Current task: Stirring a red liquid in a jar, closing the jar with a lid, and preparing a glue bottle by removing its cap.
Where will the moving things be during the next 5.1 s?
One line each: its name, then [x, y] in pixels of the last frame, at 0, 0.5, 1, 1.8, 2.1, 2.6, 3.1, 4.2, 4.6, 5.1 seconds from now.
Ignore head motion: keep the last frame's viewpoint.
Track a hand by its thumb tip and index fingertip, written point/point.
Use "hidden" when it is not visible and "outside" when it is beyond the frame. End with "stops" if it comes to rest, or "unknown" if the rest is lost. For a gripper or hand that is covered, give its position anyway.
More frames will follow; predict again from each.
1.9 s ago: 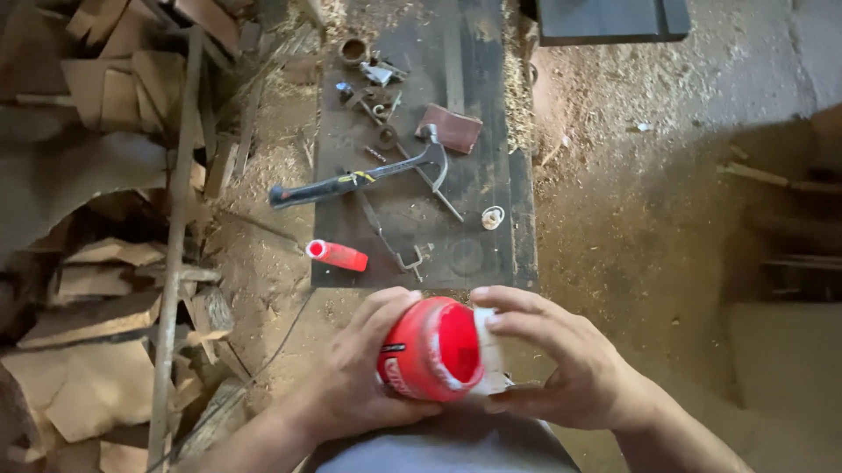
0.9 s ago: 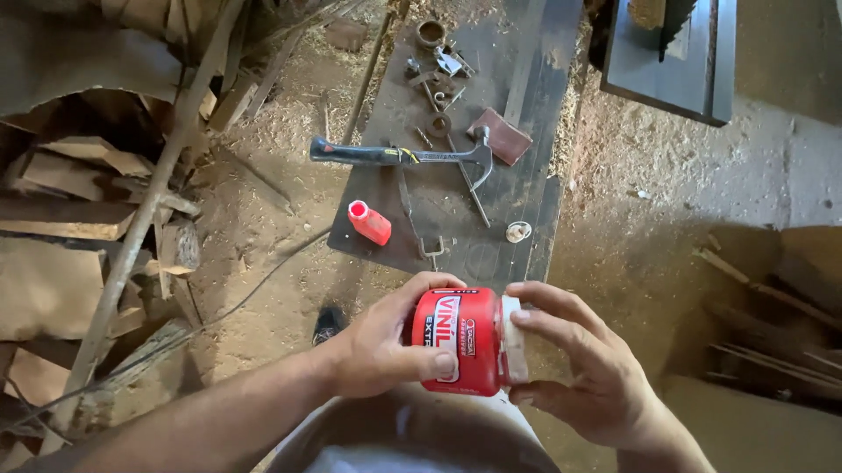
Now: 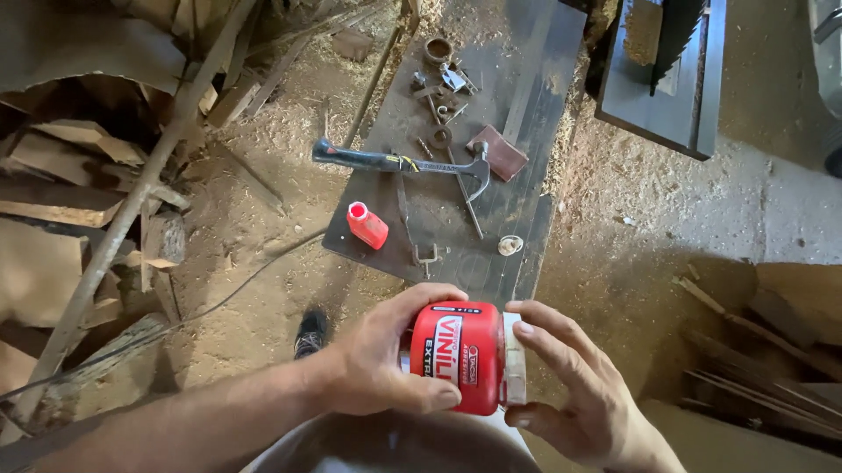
red glue jar: [458, 357] [473, 370] [468, 329] [481, 368] [487, 364] [485, 332] [486, 367] [485, 363] [488, 352] [485, 349]
white jar lid: [514, 359] [533, 372] [518, 325] [542, 368] [546, 358] [532, 327] [544, 370] [535, 369] [539, 349] [532, 337]
left hand: [454, 396]/[466, 303] [474, 409]/[486, 314] [468, 348]/[471, 290] [493, 388]/[492, 323] [501, 430]/[493, 306] [496, 393]/[486, 286] [498, 376]/[498, 331] [482, 375]/[491, 320] [496, 408]/[492, 306] [497, 407]/[481, 305]
right hand: [517, 418]/[521, 324] [544, 426]/[542, 329] [548, 351]/[518, 287] [572, 422]/[551, 321] [576, 396]/[548, 315] [567, 341]/[533, 286] [573, 422]/[551, 321] [549, 437]/[547, 330] [561, 387]/[546, 314] [552, 364]/[532, 304]

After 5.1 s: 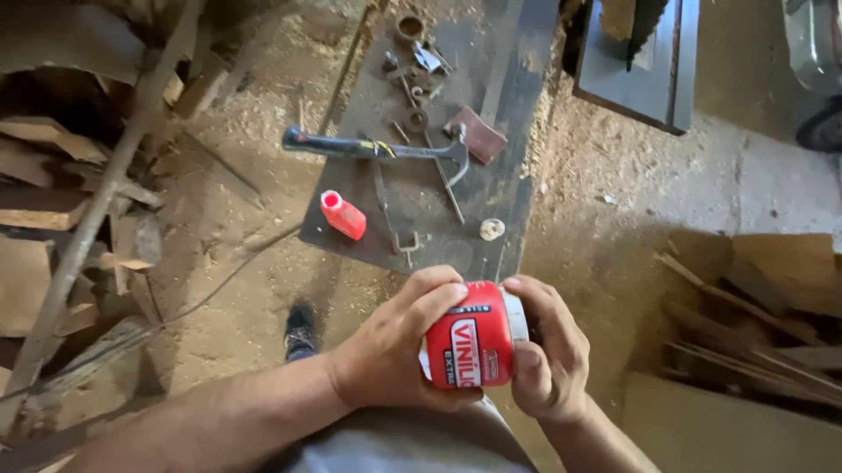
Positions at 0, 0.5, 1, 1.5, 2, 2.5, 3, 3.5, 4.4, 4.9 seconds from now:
red glue jar: [470, 336] [444, 314] [446, 283] [442, 256] stops
white jar lid: [516, 322] [481, 303] [460, 285] [444, 249] stops
small red glue bottle: [343, 215] [343, 215] [343, 215] [343, 215] [343, 215] [344, 213] [342, 218] [346, 255] [279, 291] [286, 291]
white nozzle cap: [492, 230] [492, 230] [492, 230] [492, 230] [492, 230] [490, 228] [504, 224] [420, 228] [340, 253] [331, 258]
left hand: [480, 396]/[460, 294] [441, 362]/[439, 265] [366, 335]/[363, 284] [297, 302]/[296, 265] [304, 240]/[296, 183] [338, 238]/[334, 185] [342, 236]/[340, 216] [330, 281]/[338, 256] [243, 312]/[250, 293] [254, 314]/[246, 297]
right hand: [533, 350]/[512, 289] [482, 321]/[493, 275] [451, 304]/[460, 256] [433, 265]/[443, 221] [486, 234]/[509, 220] [482, 233]/[494, 222] [493, 227]/[497, 222] [391, 232]/[389, 211] [277, 263]/[275, 233] [238, 267]/[276, 243]

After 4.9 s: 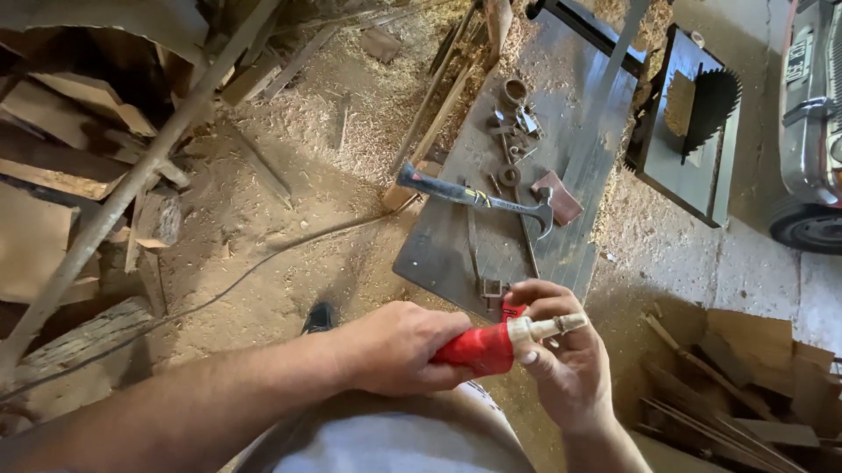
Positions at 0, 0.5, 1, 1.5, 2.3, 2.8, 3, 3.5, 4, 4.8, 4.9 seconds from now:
small red glue bottle: [476, 349] [479, 345] [490, 358] [492, 375] [498, 330] [497, 330] [489, 328] [482, 318] [488, 354] [495, 340] [488, 314]
white nozzle cap: [537, 331] [538, 321] [547, 311] [563, 328] [561, 329] [553, 331] [543, 325] [540, 319] [533, 327] [546, 337] [537, 326]
left hand: [472, 374]/[451, 353] [480, 373]/[453, 350] [488, 377]/[488, 356] [500, 387]/[498, 376] [515, 354]/[496, 326] [516, 346]/[495, 324] [510, 353]/[496, 322] [497, 348]/[487, 317] [489, 374]/[489, 348] [498, 365]/[507, 334] [500, 348]/[500, 312]
right hand: [525, 349]/[521, 319] [527, 343]/[518, 314] [578, 337]/[532, 305] [571, 343]/[541, 309] [570, 349]/[559, 315] [560, 348]/[550, 323] [569, 355]/[555, 299] [540, 338]/[535, 307] [565, 337]/[525, 299] [570, 363]/[541, 312] [538, 342]/[540, 302]

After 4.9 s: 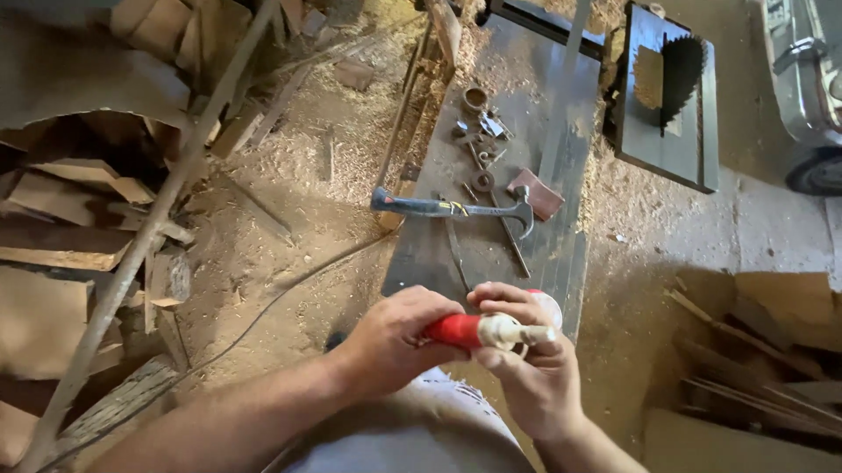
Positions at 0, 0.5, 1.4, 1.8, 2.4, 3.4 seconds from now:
small red glue bottle: [454, 330] [446, 339] [440, 358] [435, 370] [427, 315] [460, 276]
white nozzle cap: [508, 332] [497, 339] [466, 343] [473, 349] [453, 325] [447, 272]
left hand: [467, 362]/[462, 327] [458, 366]/[458, 329] [431, 381]/[439, 356] [421, 386]/[448, 358] [439, 337]/[440, 310] [418, 343]/[397, 299]
right hand: [485, 355]/[485, 314] [475, 363]/[467, 319] [481, 373]/[445, 308] [468, 358]/[438, 324] [447, 320]/[440, 291] outside

